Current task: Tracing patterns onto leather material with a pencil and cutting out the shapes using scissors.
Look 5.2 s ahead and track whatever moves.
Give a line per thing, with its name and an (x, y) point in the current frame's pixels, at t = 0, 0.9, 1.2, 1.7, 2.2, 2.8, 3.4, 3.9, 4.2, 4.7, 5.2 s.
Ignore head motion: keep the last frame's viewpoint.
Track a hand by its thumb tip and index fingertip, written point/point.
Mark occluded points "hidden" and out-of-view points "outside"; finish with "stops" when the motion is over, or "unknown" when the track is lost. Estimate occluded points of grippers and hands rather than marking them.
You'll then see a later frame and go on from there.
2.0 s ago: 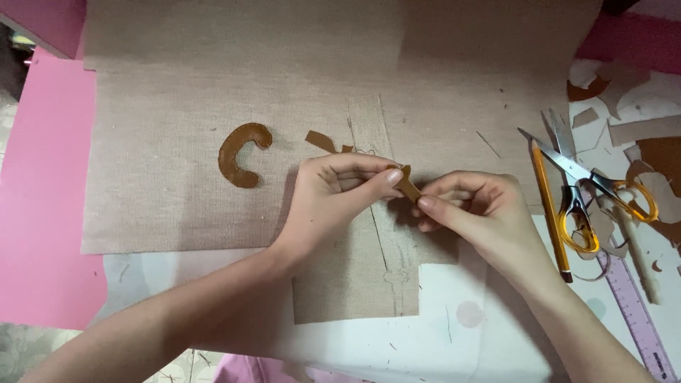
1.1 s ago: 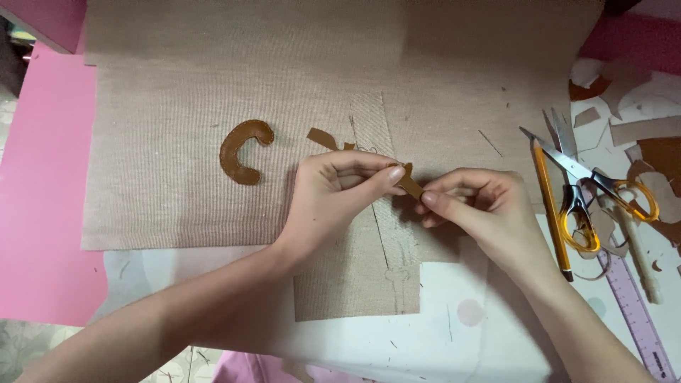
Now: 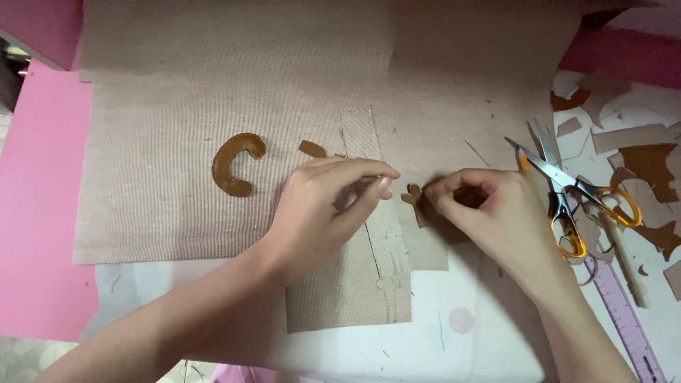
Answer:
small three-toed leather cutout: (416, 204) (416, 204) (416, 204) (416, 204) (416, 204) (418, 197) (420, 219) (420, 199) (421, 220) (416, 207) (406, 200)
small three-toed leather cutout: hidden hidden hidden hidden hidden hidden (436, 205) (443, 198) (429, 208) (423, 213) (414, 209)
left hand: (387, 184)/(396, 177) (392, 205)/(410, 209) (388, 201)/(406, 206) (390, 197)/(409, 206) (422, 275)/(438, 278) (435, 328)/(393, 313) (417, 231)/(425, 225) (404, 212)/(412, 188) (419, 229)/(427, 212) (418, 219)/(429, 200) (409, 206)/(419, 192)
right hand: (434, 190)/(430, 202) outside/(680, 143) outside (662, 180)/(671, 176) (559, 197)/(555, 189) (425, 215)/(422, 187) (435, 219)/(435, 210) (443, 208)/(438, 203) (425, 219)/(422, 214) (427, 215)/(434, 202) (425, 217)/(433, 192)

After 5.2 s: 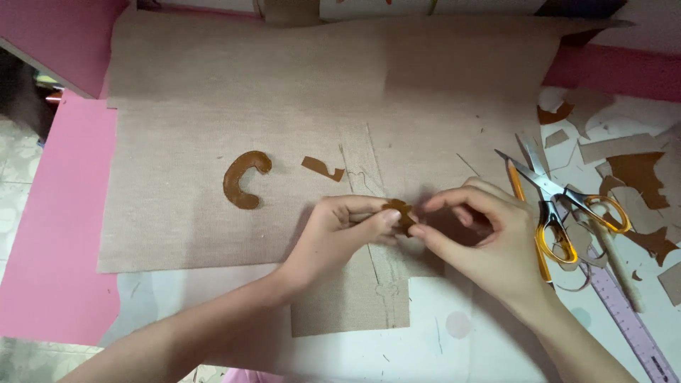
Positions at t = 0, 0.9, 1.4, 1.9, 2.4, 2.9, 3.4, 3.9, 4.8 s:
C-shaped stitched brown leather piece: (233, 180) (233, 180) (233, 180) (233, 180) (233, 180) (233, 180) (233, 180) (240, 181) (383, 206)
small three-toed leather cutout: (398, 214) (390, 198) (399, 197) (397, 199) (397, 202) (398, 204) (405, 258) (405, 233) (409, 208)
small three-toed leather cutout: (406, 222) (430, 198) (403, 206) (402, 205) (401, 208) (401, 210) (409, 266) (405, 231) (408, 206)
left hand: (402, 220)/(411, 207) (391, 207)/(399, 190) (394, 212)/(404, 200) (393, 213)/(409, 207) (394, 218)/(407, 199) (393, 217)/(405, 195) (404, 279)/(414, 174) (262, 159)/(255, 139) (389, 212)/(390, 183)
right hand: (417, 229)/(423, 207) (443, 201)/(453, 203) (418, 220)/(434, 231) (423, 216)/(422, 209) (424, 215)/(428, 221) (421, 220)/(424, 227) (408, 262)/(408, 263) (421, 229)/(422, 226) (426, 212)/(427, 213)

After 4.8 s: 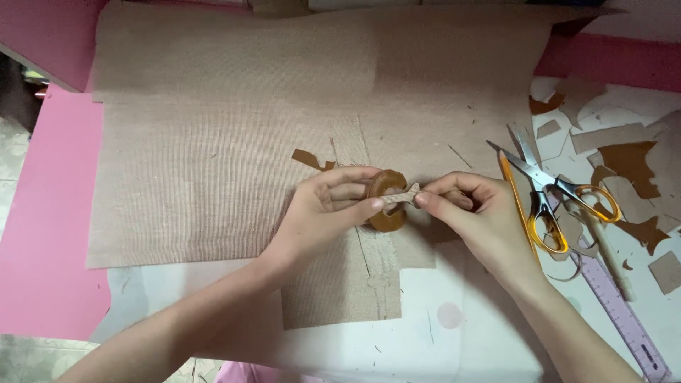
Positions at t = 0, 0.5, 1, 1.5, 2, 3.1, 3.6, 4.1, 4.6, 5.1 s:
C-shaped stitched brown leather piece: (376, 196) (374, 211) (402, 243) (397, 242) (388, 219) (408, 238) (385, 189) stops
small three-toed leather cutout: (401, 198) (400, 201) (405, 222) (397, 218) (361, 189) (388, 215) (358, 178) (353, 181) (351, 183) (349, 196)
small three-toed leather cutout: (401, 196) (399, 199) (405, 220) (401, 216) hidden hidden (400, 209) (401, 209) (398, 213) (393, 217)
left hand: (381, 203)/(382, 173) (381, 208)/(387, 180) (406, 259)/(408, 218) (399, 240)/(401, 224) (382, 196)/(380, 191) (398, 237)/(403, 195) (374, 194)/(370, 159) (371, 196)/(368, 159) (373, 198)/(376, 164) (381, 204)/(384, 183)
right hand: (419, 202)/(420, 203) (417, 203)/(418, 201) (418, 210)/(420, 204) (408, 222)/(408, 214) (416, 213)/(415, 219) (415, 221)/(414, 210) (415, 215)/(407, 219) (415, 213)/(407, 214) (412, 216)/(401, 215) (406, 219)/(396, 220)

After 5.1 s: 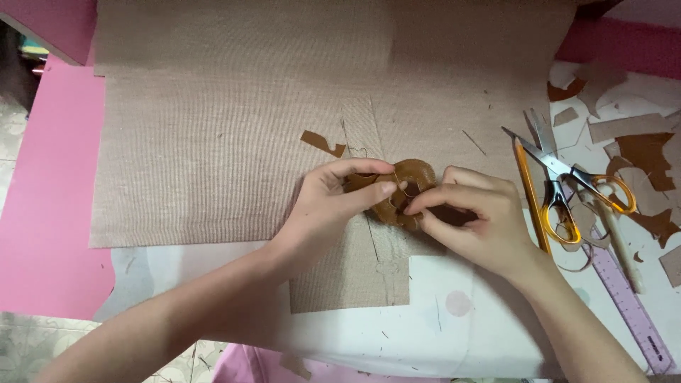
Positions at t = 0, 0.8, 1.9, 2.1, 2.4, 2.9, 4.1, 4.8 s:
C-shaped stitched brown leather piece: (398, 176) (406, 192) (411, 187) (410, 187) (412, 194) (405, 219) (409, 246) (430, 192)
small three-toed leather cutout: (360, 182) (368, 195) (382, 219) (380, 224) (381, 225) (374, 232) hidden hidden
small three-toed leather cutout: (404, 205) (418, 229) hidden hidden hidden hidden (447, 259) (440, 239)
left hand: (393, 191)/(396, 170) (408, 209)/(406, 175) (388, 206)/(395, 157) (390, 213)/(401, 164) (391, 213)/(406, 165) (388, 221)/(400, 170) (397, 243)/(414, 188) (389, 190)/(401, 167)
right hand: (418, 207)/(409, 208) (408, 215)/(412, 198) (419, 207)/(428, 206) (419, 207)/(427, 205) (422, 208)/(428, 207) (420, 229)/(427, 227) (423, 251)/(430, 252) (442, 193)/(443, 194)

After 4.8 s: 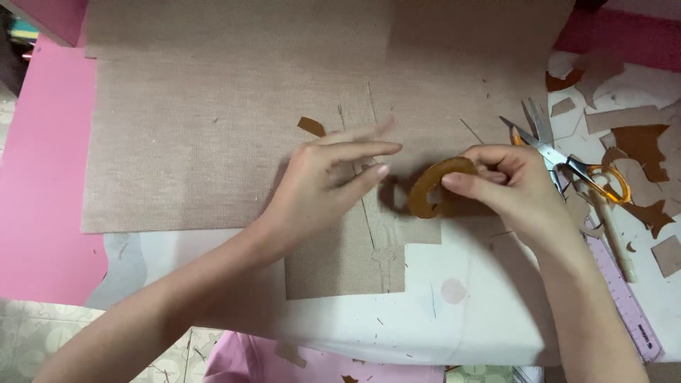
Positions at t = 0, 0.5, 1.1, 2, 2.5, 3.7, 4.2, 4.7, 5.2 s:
C-shaped stitched brown leather piece: (428, 179) (397, 146) (373, 127) (362, 111) (362, 112) (390, 152) (381, 136) (371, 129) (379, 138)
small three-toed leather cutout: hidden hidden (385, 177) (385, 177) (397, 189) (370, 208) (372, 192) (373, 184) (372, 193)
small three-toed leather cutout: (437, 225) (432, 210) (484, 128) (484, 128) (484, 128) (484, 128) (480, 121) (416, 175) (401, 192)
left hand: (387, 175)/(399, 152) (389, 179)/(389, 170) (381, 162)/(372, 142) (374, 151)/(363, 132) (366, 148)/(365, 129) (388, 178)/(393, 153) (380, 166)/(387, 133) (379, 158)/(385, 156) (384, 170)/(397, 154)
right hand: (439, 180)/(440, 182) (429, 194)/(430, 195) (521, 124)/(497, 107) (451, 156)/(438, 145) (416, 195)/(418, 195) (505, 124)/(495, 124) (487, 123)/(495, 121) (412, 175)/(411, 185) (413, 178)/(411, 177)

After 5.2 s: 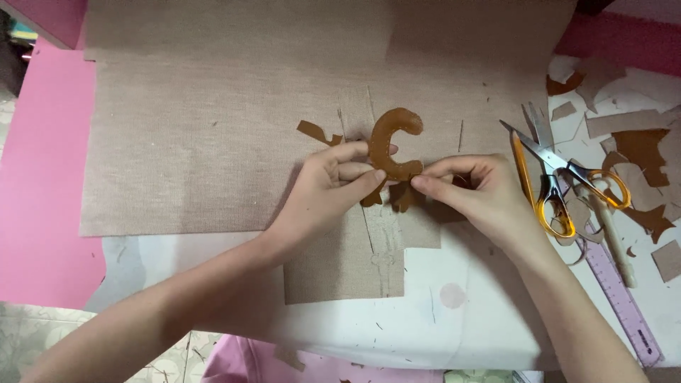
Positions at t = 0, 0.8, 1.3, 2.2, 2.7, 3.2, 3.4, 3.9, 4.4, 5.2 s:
C-shaped stitched brown leather piece: (380, 141) (388, 141) (393, 148) stops
small three-toed leather cutout: (372, 197) (378, 199) (377, 202) (376, 207) stops
small three-toed leather cutout: (402, 196) (401, 199) (397, 206) (402, 209) stops
left hand: (385, 174)/(398, 158) (383, 175)/(380, 133) (383, 180)/(385, 134) (382, 182)/(386, 156) (382, 186)/(385, 159) (384, 186)/(389, 161) (383, 184)/(387, 161) stops
right hand: (414, 181)/(411, 180) (410, 182)/(420, 191) (406, 190)/(418, 201) (409, 192)/(426, 204) (409, 193)/(424, 204) (415, 189)/(429, 198) (415, 191)/(426, 198) stops

